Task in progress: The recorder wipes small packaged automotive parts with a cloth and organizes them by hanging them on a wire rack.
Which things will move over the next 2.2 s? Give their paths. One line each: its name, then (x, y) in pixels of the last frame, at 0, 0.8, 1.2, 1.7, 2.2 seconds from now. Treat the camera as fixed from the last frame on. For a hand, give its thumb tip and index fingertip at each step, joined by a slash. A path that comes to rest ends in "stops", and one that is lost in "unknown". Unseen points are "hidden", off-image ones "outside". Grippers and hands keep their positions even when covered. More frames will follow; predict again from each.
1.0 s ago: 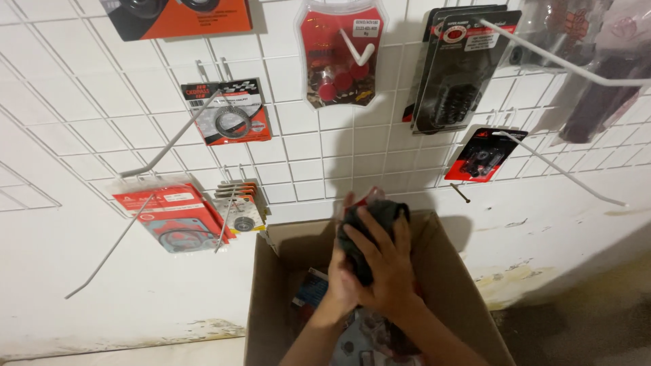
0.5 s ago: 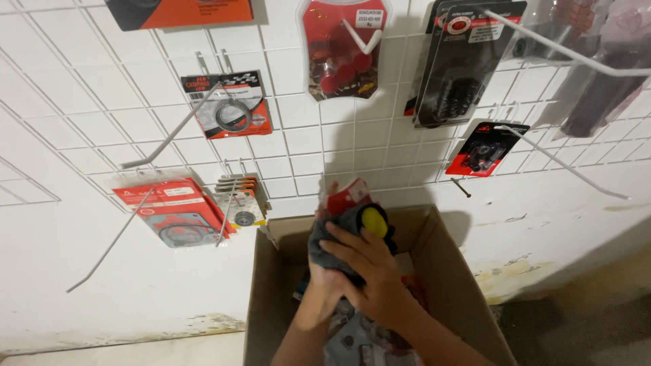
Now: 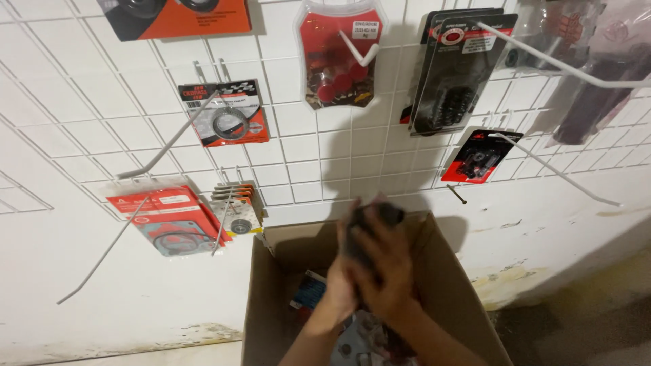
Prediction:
dark gray cloth: (367, 234) (390, 225) (400, 226) (406, 223) (408, 216)
red blister-packed automotive part: (358, 218) (373, 237) (383, 245) stops
left hand: (346, 236)/(364, 216) (355, 233)/(373, 209) (371, 239)/(392, 207) (373, 239)/(394, 209) (369, 235)/(393, 208)
right hand: (358, 257)/(360, 227) (383, 229)/(385, 199) (400, 220)/(400, 191) (406, 216)/(412, 185) (400, 221)/(405, 189)

